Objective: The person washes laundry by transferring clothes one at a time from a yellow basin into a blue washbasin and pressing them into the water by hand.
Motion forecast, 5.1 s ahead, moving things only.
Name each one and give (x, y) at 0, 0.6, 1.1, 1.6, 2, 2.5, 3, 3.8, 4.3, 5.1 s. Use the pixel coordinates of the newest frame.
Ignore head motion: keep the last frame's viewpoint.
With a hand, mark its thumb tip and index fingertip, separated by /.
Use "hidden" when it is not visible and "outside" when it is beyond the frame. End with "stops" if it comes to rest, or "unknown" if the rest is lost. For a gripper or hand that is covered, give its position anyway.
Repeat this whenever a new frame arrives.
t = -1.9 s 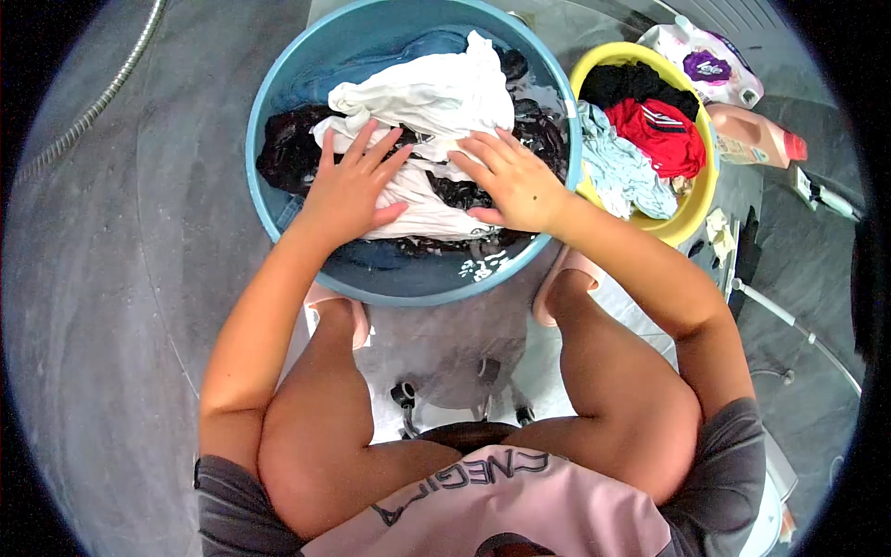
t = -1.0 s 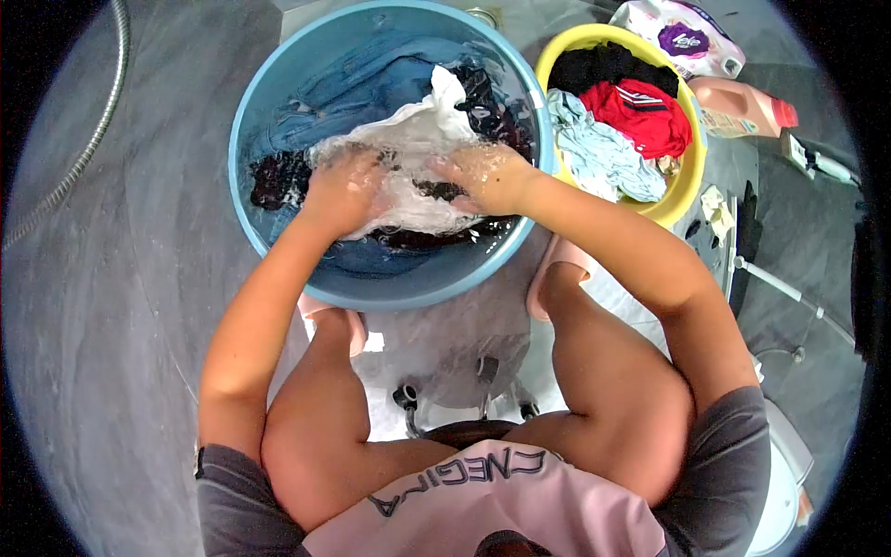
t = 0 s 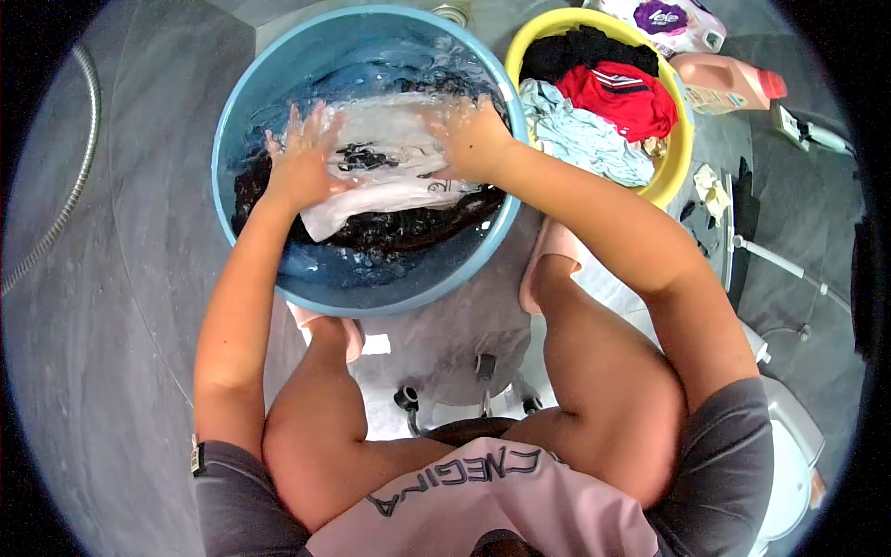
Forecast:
white printed T-shirt: (390, 160) (374, 215) stops
light blue patterned garment: (582, 136) (582, 136) (582, 136) (583, 139) (600, 133) (625, 80) (420, 113) (337, 172) (351, 167) (368, 165)
left hand: (351, 183)/(343, 110) (370, 152)/(358, 107) (577, 129)/(591, 95) (560, 144)/(576, 114) (573, 156)/(589, 97) (586, 86)/(579, 51) (372, 107)/(360, 64) (304, 212)/(297, 174) (297, 216)/(283, 166) (372, 209)/(343, 136)
right hand: (440, 174)/(422, 109) (469, 161)/(467, 122) (584, 152)/(605, 120) (597, 136)/(606, 130) (640, 103)/(633, 109) (711, 70)/(701, 63) (493, 100)/(480, 59) (384, 186)/(349, 173) (478, 99)/(453, 99) (425, 186)/(383, 126)

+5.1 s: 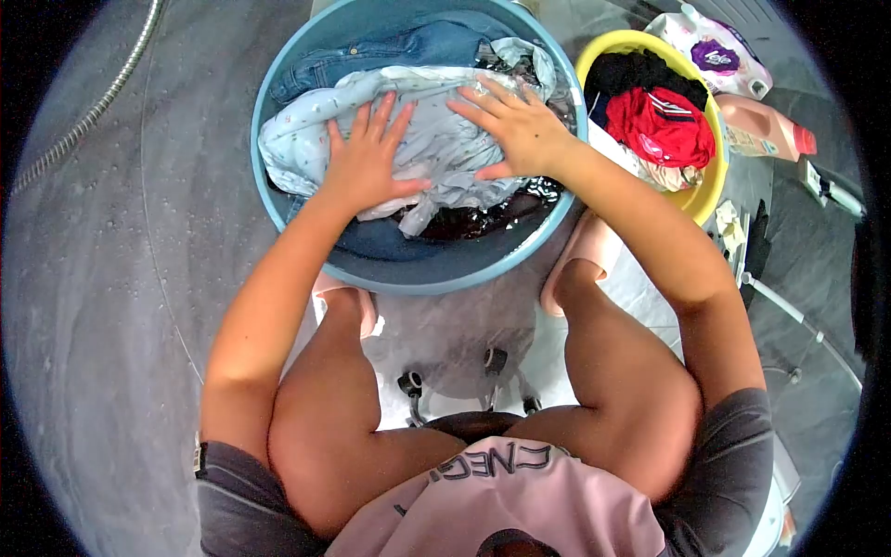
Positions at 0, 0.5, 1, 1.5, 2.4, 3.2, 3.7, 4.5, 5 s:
light blue patterned garment: (425, 139) (419, 133) (416, 131) (424, 135) (411, 234) stops
red polo shirt: (661, 128) (661, 128) (661, 128) (661, 128) (661, 128) (661, 100) (567, 71) (424, 142) (415, 129)
left hand: (424, 184)/(410, 104) (364, 152)/(353, 112) (371, 162)/(359, 101) (400, 183)/(409, 126) (517, 156)/(536, 97) (659, 155)/(658, 80) (532, 52)/(529, 27) (275, 165)/(244, 128) (356, 220)/(364, 205)
right hand: (483, 171)/(455, 103) (492, 162)/(458, 103) (495, 167)/(463, 108) (478, 190)/(450, 131) (612, 95)/(635, 62) (680, 109)/(693, 96) (638, 78)/(640, 62) (504, 103)/(513, 127) (501, 44)/(506, 37)

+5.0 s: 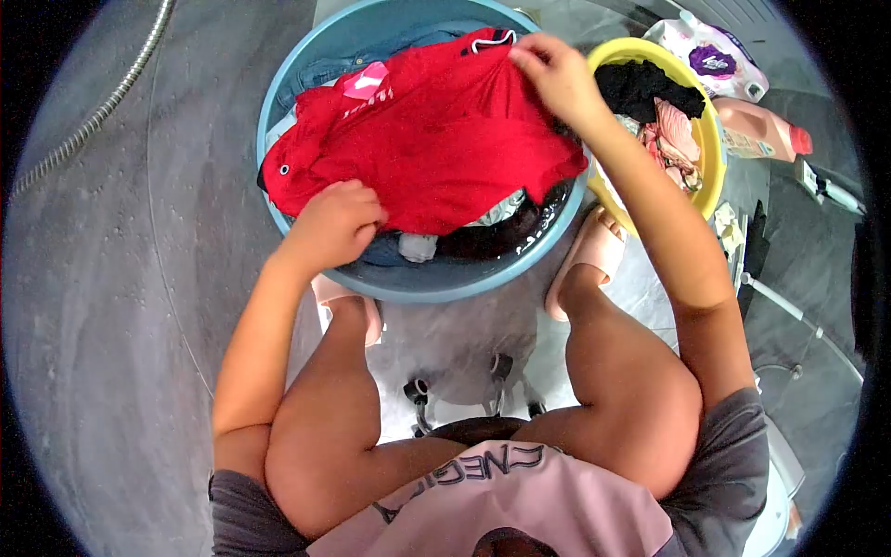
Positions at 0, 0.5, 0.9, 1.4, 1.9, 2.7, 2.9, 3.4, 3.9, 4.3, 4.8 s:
red polo shirt: (425, 136) (426, 127) (427, 137) (431, 139) (439, 147) (442, 148) (450, 147) (474, 138) (437, 69) stops
plain white garment: (618, 171) (618, 171) (618, 171) (618, 171) (618, 171) (618, 171) (618, 171) (618, 171) (621, 171) (620, 86) (446, 133)
left hand: (366, 228)/(374, 212) (367, 209)/(366, 195) (326, 214)/(310, 224) (411, 196)/(406, 120) (394, 220)/(411, 135) (408, 202)/(412, 129) (398, 150)/(384, 98) (464, 157)/(463, 86) (620, 178)/(644, 136) (605, 88)/(608, 83) (313, 118)/(327, 116)
right hand: (510, 53)/(514, 45) (518, 176)/(523, 153) (541, 166)/(545, 164) (495, 175)/(467, 115) (505, 199)/(469, 129) (498, 148)/(487, 123) (544, 105)/(543, 82) (637, 127)/(667, 113) (630, 163)/(634, 161) (648, 124)/(652, 97) (528, 112)/(528, 93)

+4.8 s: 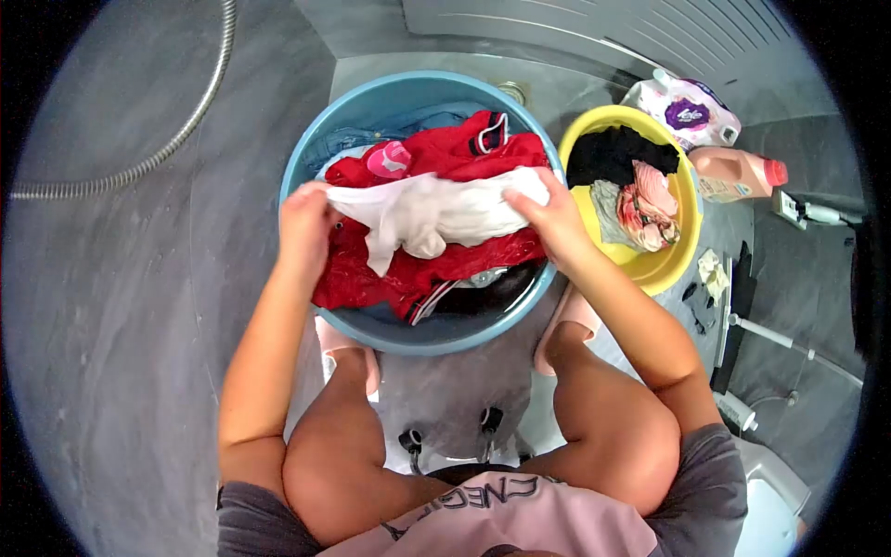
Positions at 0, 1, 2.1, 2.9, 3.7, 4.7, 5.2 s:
plain white garment: (439, 212) (421, 222) (410, 236) (408, 233) (407, 236) (409, 234) (417, 232)
left hand: (332, 192)/(343, 191) (405, 263)/(399, 229) (356, 258)/(360, 247) (377, 259)/(368, 204) (371, 251)/(352, 193) (420, 276)/(422, 219) (422, 270)/(425, 216)
right hand: (505, 193)/(507, 175) (499, 200)/(499, 172) (491, 250)/(478, 242) (490, 251)/(469, 181) (489, 249)/(478, 182) (456, 283)/(428, 230) (459, 280)/(433, 226)

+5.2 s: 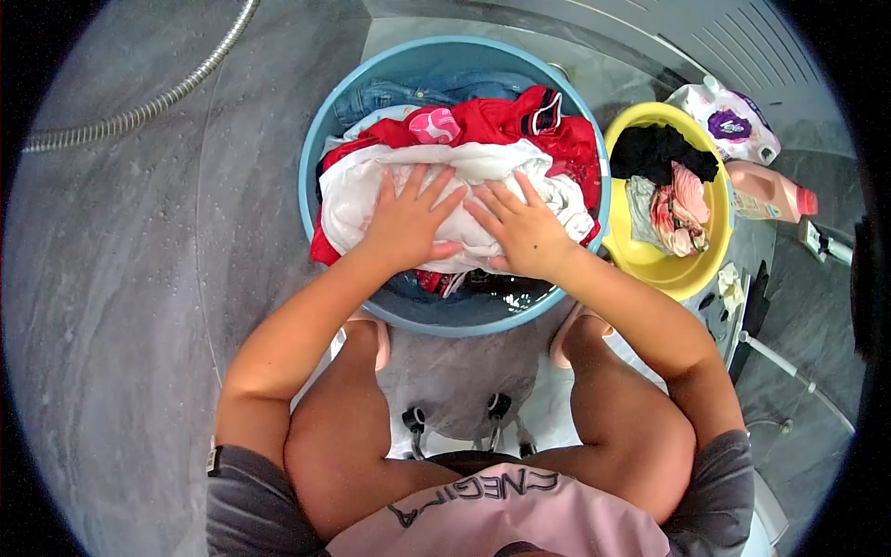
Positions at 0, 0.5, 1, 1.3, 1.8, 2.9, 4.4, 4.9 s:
plain white garment: (459, 206) (490, 205) (498, 246) stops
salmon pink garment: (688, 191) (688, 191) (688, 189) (690, 183) (620, 183) (514, 122) (446, 179) (447, 180)
left hand: (453, 246)/(463, 190) (466, 235)/(464, 191) (660, 241)/(680, 227) (700, 197)/(690, 187) (642, 162)/(646, 149) (438, 185)/(424, 132) (420, 255)/(428, 172) (421, 251)/(431, 167)
right hand: (492, 261)/(471, 201) (561, 225)/(565, 186) (691, 208)/(704, 202) (678, 221)/(700, 207) (661, 196)/(676, 157) outside (487, 215)/(468, 135) (486, 208)/(469, 138)

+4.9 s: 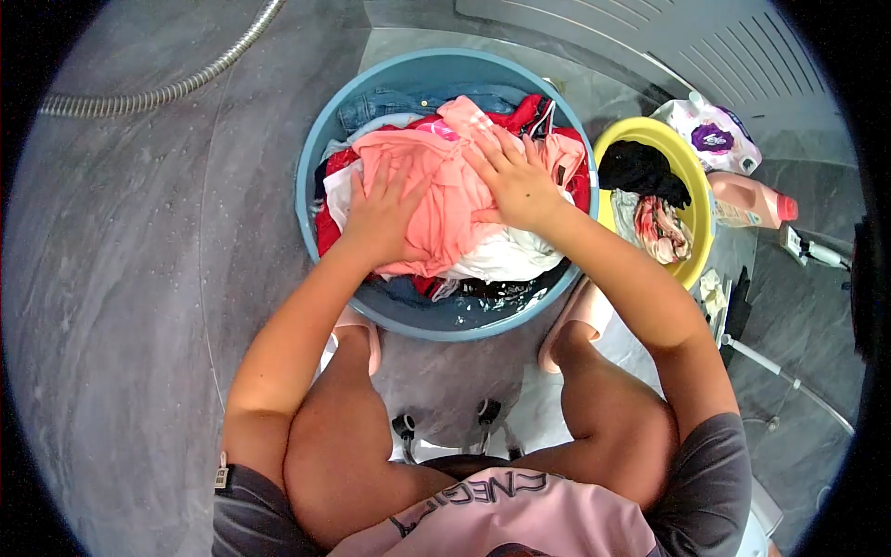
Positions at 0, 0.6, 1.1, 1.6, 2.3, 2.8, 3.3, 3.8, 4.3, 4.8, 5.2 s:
salmon pink garment: (443, 188) (442, 187) (440, 182) (437, 181) (446, 175) (419, 165) stops
black shirt with white print: (636, 168) (636, 168) (636, 168) (636, 168) (636, 168) (636, 168) (642, 167) (586, 88) (438, 156) (446, 183) (464, 186)
left hand: (418, 256)/(431, 174) (419, 243)/(428, 174) (421, 222)/(423, 176) (434, 221)/(433, 171) (420, 226)/(422, 172) (575, 176)/(584, 155) (636, 198)/(639, 140) (579, 104)/(574, 88) (382, 165)/(403, 148) (384, 201)/(392, 160) (363, 161)/(363, 154)
right hand: (481, 216)/(468, 148) (471, 208)/(464, 150) (474, 193)/(466, 160) (461, 188)/(451, 139) (549, 133)/(535, 122) (656, 197)/(678, 169) (680, 174)/(692, 169) (682, 134)/(681, 94) (490, 183)/(492, 134) (517, 105)/(497, 106) (609, 119)/(588, 115)

